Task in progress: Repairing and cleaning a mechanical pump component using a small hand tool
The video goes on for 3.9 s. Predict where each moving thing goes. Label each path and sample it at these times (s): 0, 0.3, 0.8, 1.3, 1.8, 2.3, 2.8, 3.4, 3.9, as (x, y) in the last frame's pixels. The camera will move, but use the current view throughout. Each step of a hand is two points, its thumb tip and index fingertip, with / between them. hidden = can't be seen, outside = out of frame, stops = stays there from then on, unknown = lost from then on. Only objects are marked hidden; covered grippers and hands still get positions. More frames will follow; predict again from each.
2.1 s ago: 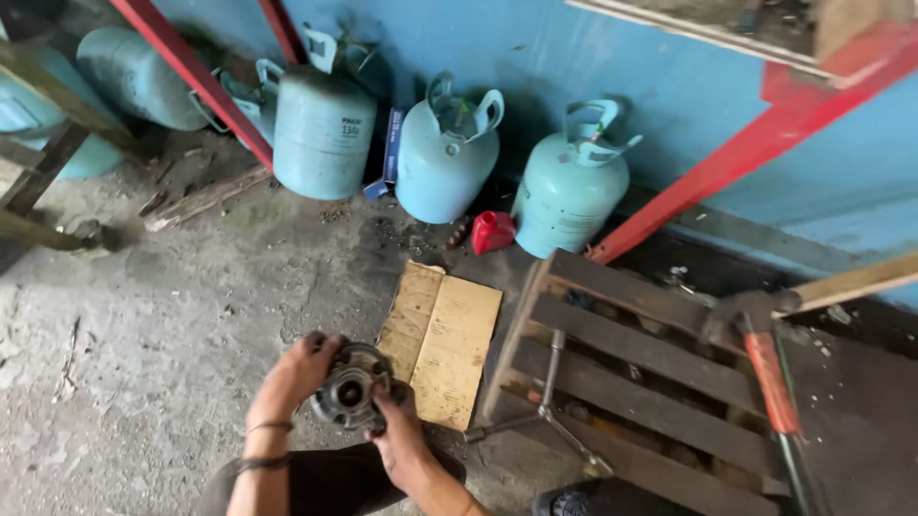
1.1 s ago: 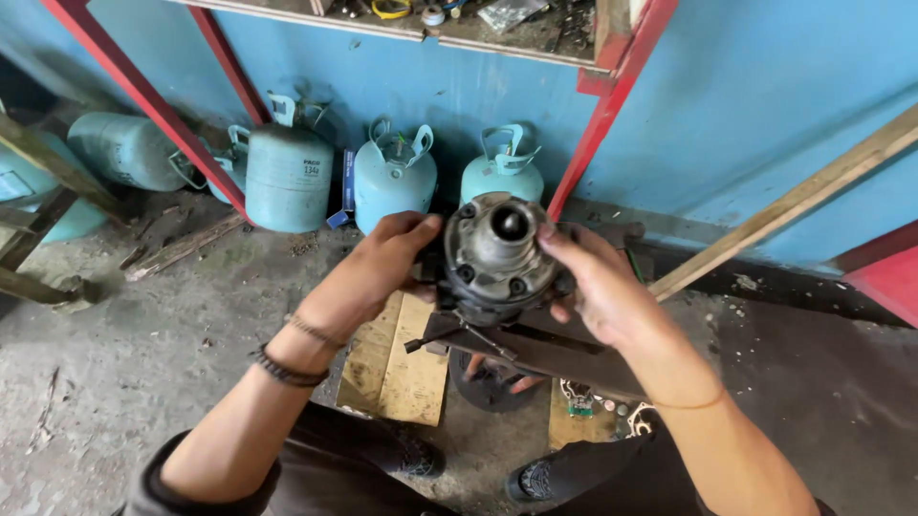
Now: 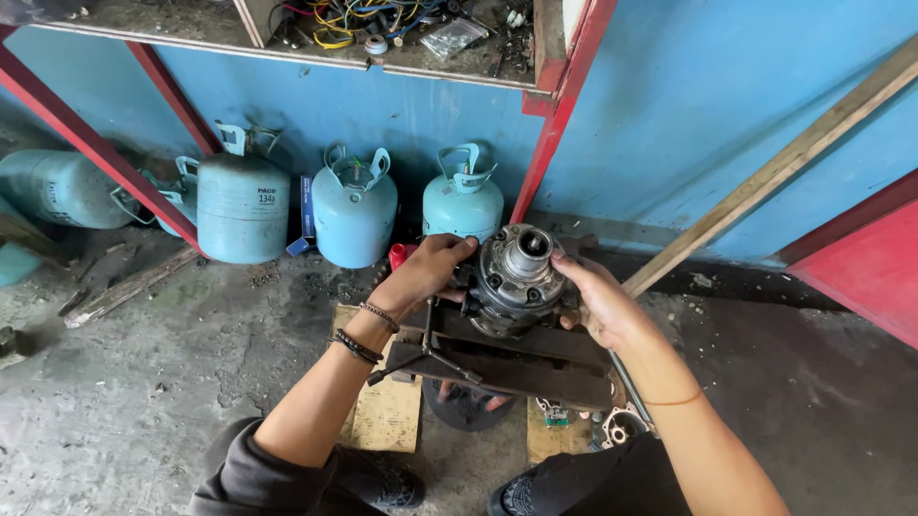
green hex key: (565, 293) (565, 293) (565, 293) (565, 293) (582, 273) (587, 280) (553, 303) (540, 305) (530, 317)
left hand: (478, 239)/(468, 247) (476, 237)/(471, 245) (460, 257)/(462, 244) (498, 264)/(483, 208) (527, 322)/(503, 220) (522, 318)/(504, 220) (523, 319)/(501, 222) (519, 314)/(498, 211) (493, 300)/(534, 282)
right hand: (542, 247)/(544, 262) (549, 245)/(552, 247) (566, 242)/(562, 248) (593, 289)/(592, 282) (595, 287)/(595, 289) (613, 305)/(607, 287) (576, 327)/(578, 306) (559, 346)/(562, 315) (537, 353)/(544, 330)

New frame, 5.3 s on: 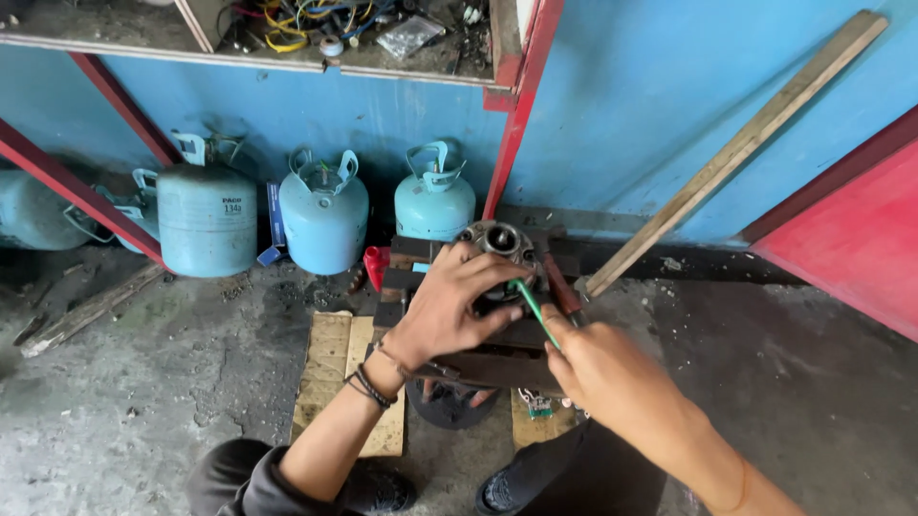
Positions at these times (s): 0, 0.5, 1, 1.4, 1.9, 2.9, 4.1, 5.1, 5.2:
metal pump (compressor) body: (502, 267) (518, 265) (510, 262) (512, 263) (519, 269) (504, 278) (509, 285) (509, 275) (508, 274)
green hex key: (538, 312) (533, 301) (525, 299) (527, 298) (528, 301) (555, 256) (535, 293) (546, 315) (548, 316)
left hand: (519, 311)/(531, 271) (548, 281)/(503, 226) (517, 272)/(500, 230) (517, 273)/(496, 227) (519, 286)/(512, 239) (508, 323)/(507, 226) (508, 280)/(520, 268) (508, 296)/(530, 280) (510, 298)/(530, 281)
right hand: (556, 352)/(546, 316) (558, 355)/(564, 310) (541, 327)/(556, 311) (543, 326)/(555, 306) (555, 306)/(544, 292) (564, 270)/(561, 268) (549, 307)/(543, 300) (559, 348)/(562, 337) (562, 352)/(573, 333)

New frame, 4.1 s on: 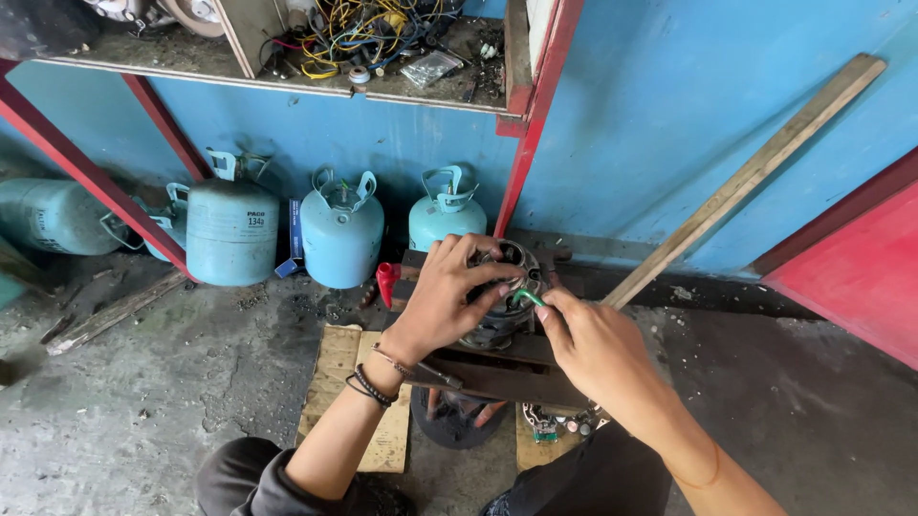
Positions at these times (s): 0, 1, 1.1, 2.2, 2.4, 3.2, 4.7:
green hex key: (534, 300) (544, 321) (546, 323) (532, 261) (550, 267) (534, 349) (476, 337)
left hand: (509, 287)/(520, 276) (509, 302)/(529, 288) (511, 304)/(530, 289) (521, 301)/(520, 291) (512, 285)/(519, 280) (511, 302)/(520, 291) (510, 311)/(521, 294)
right hand: (546, 312)/(542, 308) (555, 352)/(559, 343) (558, 355)/(570, 339) (544, 240)/(531, 230) (580, 259)/(571, 250) (529, 374)/(516, 358) (476, 332)/(453, 349)

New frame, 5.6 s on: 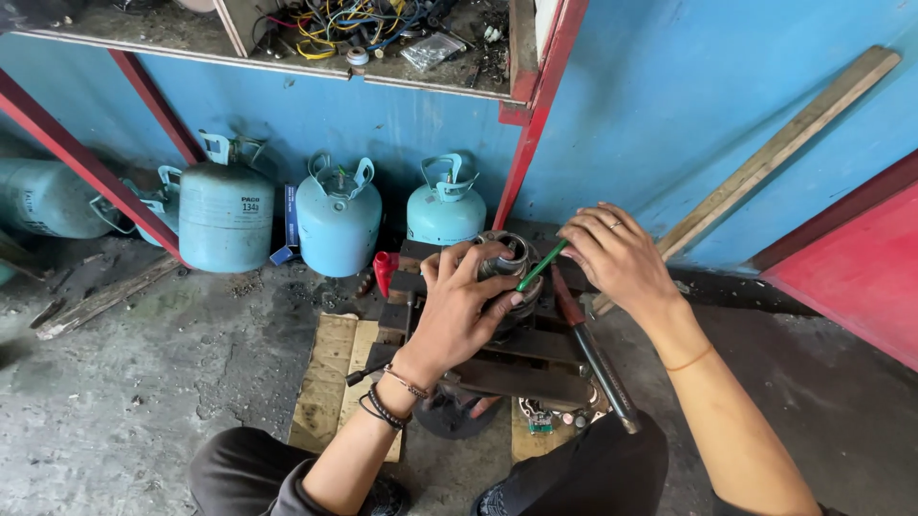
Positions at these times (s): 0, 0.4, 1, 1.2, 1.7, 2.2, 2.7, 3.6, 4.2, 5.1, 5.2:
green hex key: (544, 265) (557, 278) (512, 352) (501, 349) (493, 344) (526, 353) (559, 283) (564, 313) (509, 358) (484, 342) (485, 344)
left hand: (520, 298)/(518, 289) (513, 286)/(516, 281) (511, 300)/(526, 291) (510, 300)/(527, 292) (511, 304)/(527, 286) (511, 301)/(525, 283) (520, 299)/(518, 289) (521, 291)/(532, 277) (504, 305)/(524, 291) (497, 317)/(527, 291) (501, 312)/(526, 292)
right hand: (558, 247)/(563, 230) (587, 282)/(591, 275) (502, 373)/(494, 380) (492, 362)/(474, 364) (487, 351)/(459, 350) (527, 371)/(511, 373) (599, 280)/(589, 281) (599, 334)/(589, 346) (503, 369)/(491, 378) (486, 344)/(462, 348) (486, 346)/(462, 344)

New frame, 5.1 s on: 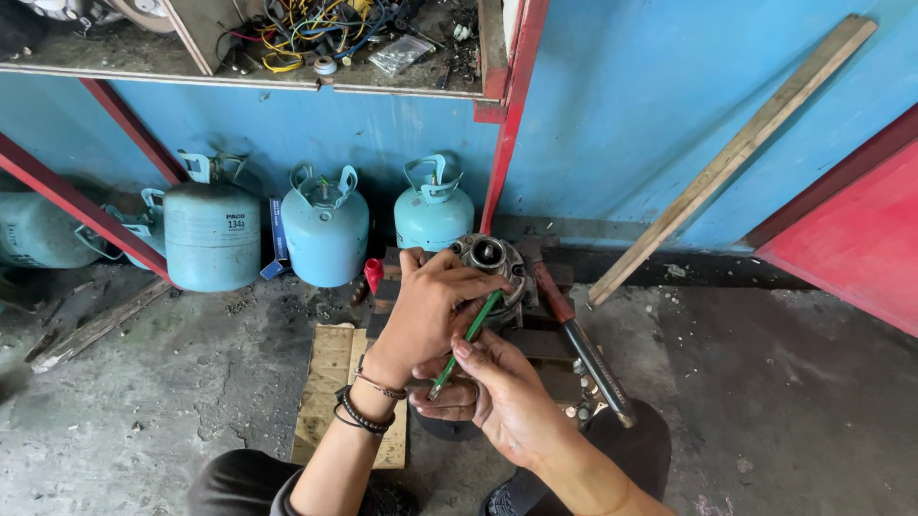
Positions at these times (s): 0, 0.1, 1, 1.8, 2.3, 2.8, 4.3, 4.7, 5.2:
green hex key: (466, 341) (466, 343) (544, 281) (535, 252) (517, 353) (500, 355) (550, 308) (517, 349) (508, 350)
left hand: (479, 315)/(507, 286) (482, 310)/(506, 287) (501, 295)/(507, 281) (501, 289)/(504, 263) (499, 302)/(513, 286) (488, 304)/(508, 290) (499, 289)/(506, 272) (500, 299)/(511, 284) (494, 303)/(507, 287)
right hand: (467, 343)/(444, 348) (467, 345)/(444, 344) (577, 281)/(574, 273) (560, 242)/(567, 230) (517, 386)/(507, 387) (497, 377)/(487, 382) (588, 330)/(579, 335) (520, 387)/(508, 384) (511, 380)/(497, 382)

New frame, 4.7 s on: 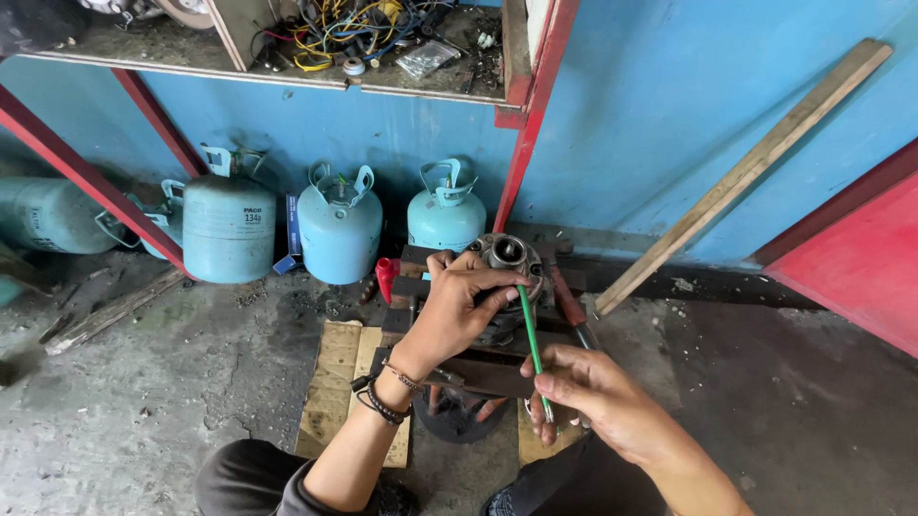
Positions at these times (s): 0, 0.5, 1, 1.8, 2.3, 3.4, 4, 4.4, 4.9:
green hex key: (534, 347) (524, 348) (524, 352) (559, 322) (540, 257) (567, 321) (536, 342) stops
right hand: (535, 384)/(523, 381) (527, 377)/(512, 379) (523, 380)/(509, 381) (582, 349)/(564, 348) (555, 236)/(557, 219) (591, 350)/(581, 355) (543, 367)/(527, 366) stops

